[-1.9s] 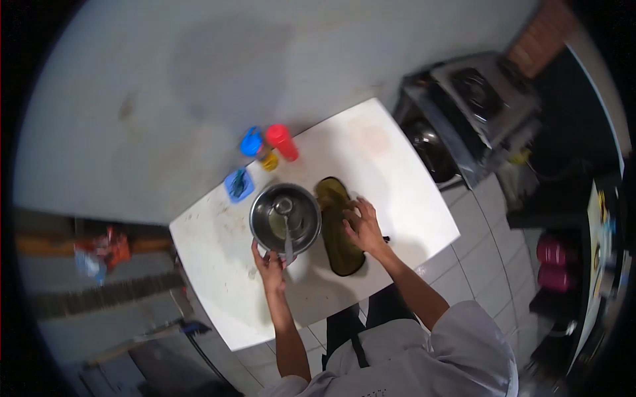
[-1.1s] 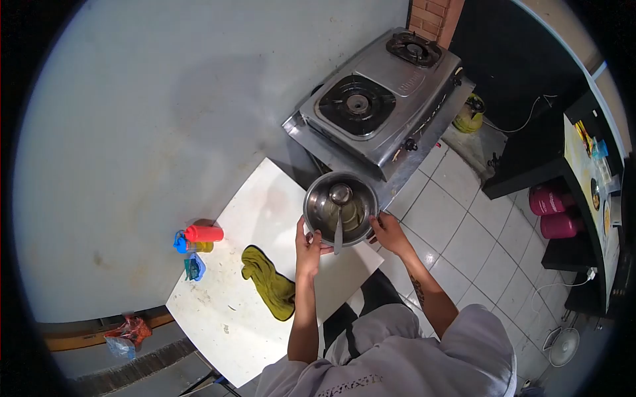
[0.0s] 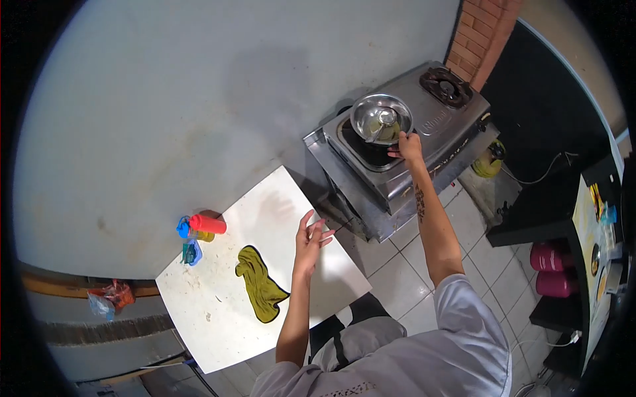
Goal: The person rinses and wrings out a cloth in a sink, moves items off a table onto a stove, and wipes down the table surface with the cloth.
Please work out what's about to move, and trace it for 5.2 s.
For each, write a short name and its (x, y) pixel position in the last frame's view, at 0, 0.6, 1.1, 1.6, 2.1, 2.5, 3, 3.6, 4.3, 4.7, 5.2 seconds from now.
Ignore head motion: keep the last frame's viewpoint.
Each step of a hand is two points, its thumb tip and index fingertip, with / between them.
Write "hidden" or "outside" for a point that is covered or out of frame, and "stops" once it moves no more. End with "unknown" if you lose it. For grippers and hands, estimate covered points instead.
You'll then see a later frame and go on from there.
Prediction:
oil bottle with blue lid: (194, 230) (194, 230) (194, 230) (189, 230) (202, 233) (327, 204) (438, 109) (438, 104) (434, 107) stops
red squeeze bottle: (208, 224) (208, 224) (208, 224) (206, 223) (248, 228) (428, 176) (461, 113) (454, 105) stops
left hand: (319, 223)/(313, 211) (270, 274)/(270, 267) (217, 274)/(202, 267) (198, 231)/(187, 230) (209, 234)/(196, 229) (339, 213)/(321, 195) (452, 119)/(434, 109) (448, 117)/(431, 100) (264, 274)/(265, 268) (208, 281)/(195, 285) (200, 254)/(178, 260)
right hand: (399, 130)/(398, 137) (373, 173)/(375, 178) (246, 275)/(244, 266) (204, 231)/(208, 212) (241, 241)/(248, 217) (419, 189)/(430, 166) (453, 120)/(459, 106) (449, 119)/(456, 104) (330, 256)/(329, 252) (261, 275)/(261, 272) (242, 269)/(243, 267)

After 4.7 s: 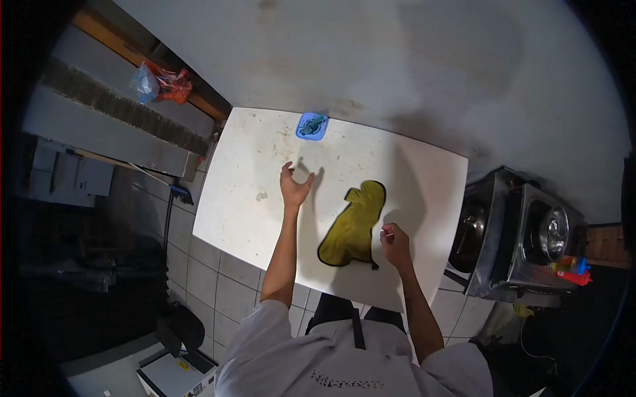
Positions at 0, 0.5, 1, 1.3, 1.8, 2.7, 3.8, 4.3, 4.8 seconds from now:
small container with blue lid: (312, 126) (311, 126) (311, 127) (313, 129) (333, 135) (508, 259) (532, 275) (534, 269) (536, 267)
left hand: (311, 175)/(290, 162) (325, 139)/(293, 120) (321, 137)/(296, 121) (323, 141)/(302, 125) (340, 152)/(317, 127) (500, 280)/(507, 249) (525, 290)/(540, 267) (528, 283)/(539, 264) (528, 284)/(539, 264)
right hand: (381, 231)/(382, 228) (361, 202)/(363, 200) (361, 201)/(362, 199) (358, 191)/(359, 189) (369, 191)/(371, 189) (511, 275)/(529, 262) (527, 288)/(541, 284) (528, 283)/(544, 279) (530, 283)/(545, 280)

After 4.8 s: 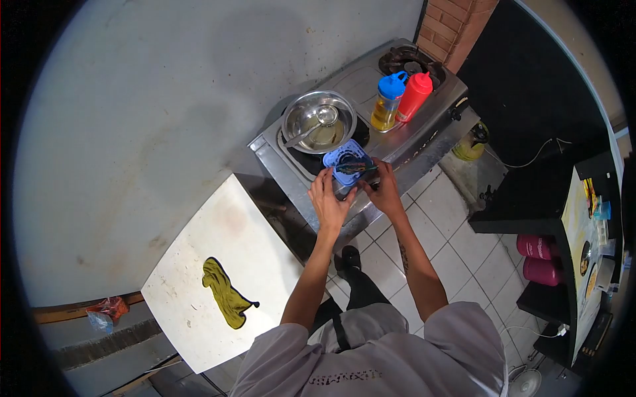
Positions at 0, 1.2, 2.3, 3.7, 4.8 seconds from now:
yellow-green cloth with black trim: hidden (222, 294) (206, 264) (168, 298) (159, 301)
left hand: (354, 190)/(331, 168) (231, 316)/(218, 310) (211, 284)/(198, 281) (174, 313)/(164, 312) (166, 314)/(158, 312)
right hand: (362, 183)/(373, 157) (211, 295)/(206, 282) (190, 256)/(185, 239) (155, 295)/(149, 284) (153, 298)/(145, 288)

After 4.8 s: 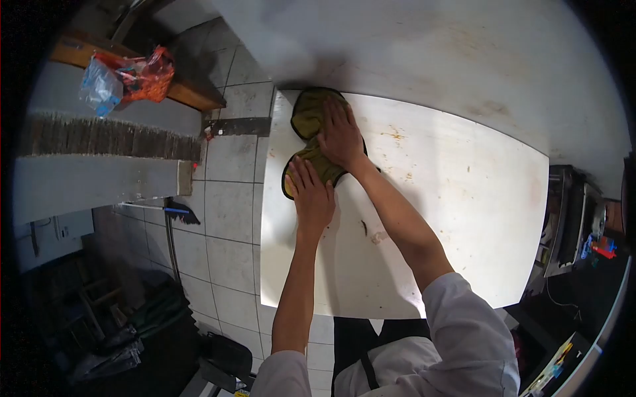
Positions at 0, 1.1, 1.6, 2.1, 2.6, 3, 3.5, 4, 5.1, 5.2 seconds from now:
yellow-green cloth with black trim: (320, 144) (377, 139) (381, 178) (361, 135) (301, 120) (296, 120) (308, 188) (308, 133) (447, 158) (457, 167)
left hand: (327, 181)/(305, 162) (374, 154)/(370, 133) (376, 199)/(376, 176) (367, 157)/(356, 139) (304, 133)/(290, 118) (291, 136)/(284, 119) (297, 214)/(298, 195) (300, 148)/(297, 123) (439, 169)/(442, 147) (450, 179)/(454, 156)
right hand: (321, 132)/(328, 102) (381, 134)/(390, 108) (385, 198)/(400, 174) (366, 144)/(371, 123) (300, 120)/(300, 96) (291, 121)/(294, 95) (301, 209)/(327, 190) (308, 137)/(334, 116) (452, 166)/(472, 157) (463, 177)/(482, 167)

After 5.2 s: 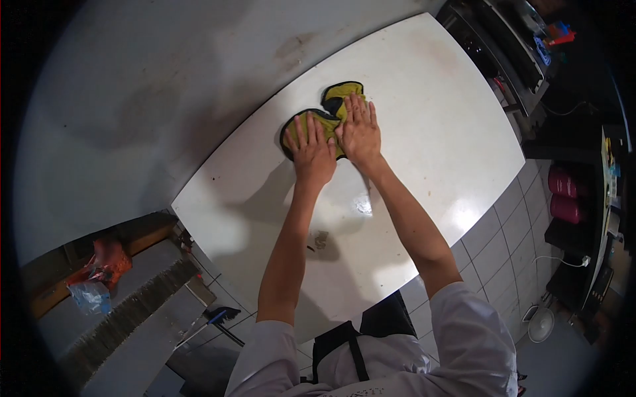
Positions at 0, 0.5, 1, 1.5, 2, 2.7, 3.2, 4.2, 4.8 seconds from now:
yellow-green cloth with black trim: (326, 125) (394, 188) (395, 222) (360, 131) (324, 87) (409, 181) (429, 210) (369, 70) (260, 141)
left hand: (331, 140)/(315, 119) (397, 215)/(391, 195) (398, 242)/(392, 226) (362, 146)/(347, 122) (320, 102)/(309, 80) (406, 211)/(406, 189) (424, 239)/(428, 216) (374, 81)/(364, 62) (260, 155)/(245, 135)
right hand: (340, 126)/(349, 99) (402, 207)/(417, 183) (397, 238)/(414, 209) (364, 134)/(374, 106) (318, 86)/(327, 62) (412, 198)/(431, 175) (430, 220)/(449, 200) (376, 60)/(380, 41) (262, 131)/(266, 106)

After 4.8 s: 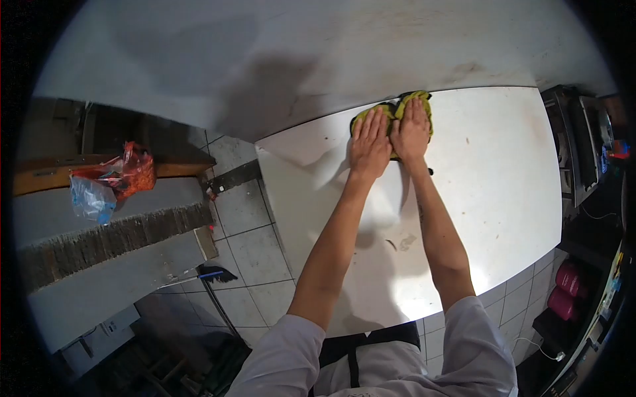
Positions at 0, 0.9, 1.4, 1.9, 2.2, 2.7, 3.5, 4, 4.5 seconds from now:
yellow-green cloth with black trim: (393, 127) (323, 182) (439, 243) (430, 300) (397, 280) (317, 225) (398, 326) (388, 317) (361, 302)
left hand: (388, 140)/(382, 114) (328, 207)/(318, 188) (429, 270)/(433, 250) (410, 326)/(423, 312) (376, 298)/(380, 277) (298, 247)/(287, 224) (376, 346)/(385, 333) (368, 330)/(377, 312) (337, 309)/(342, 293)
right hand: (396, 120)/(411, 100) (331, 188)/(331, 167) (446, 258)/(458, 239) (426, 311)/(442, 302) (388, 282)/(406, 265) (291, 234)/(288, 211) (393, 338)/(411, 330) (379, 322)/(403, 313) (347, 291)/(362, 279)

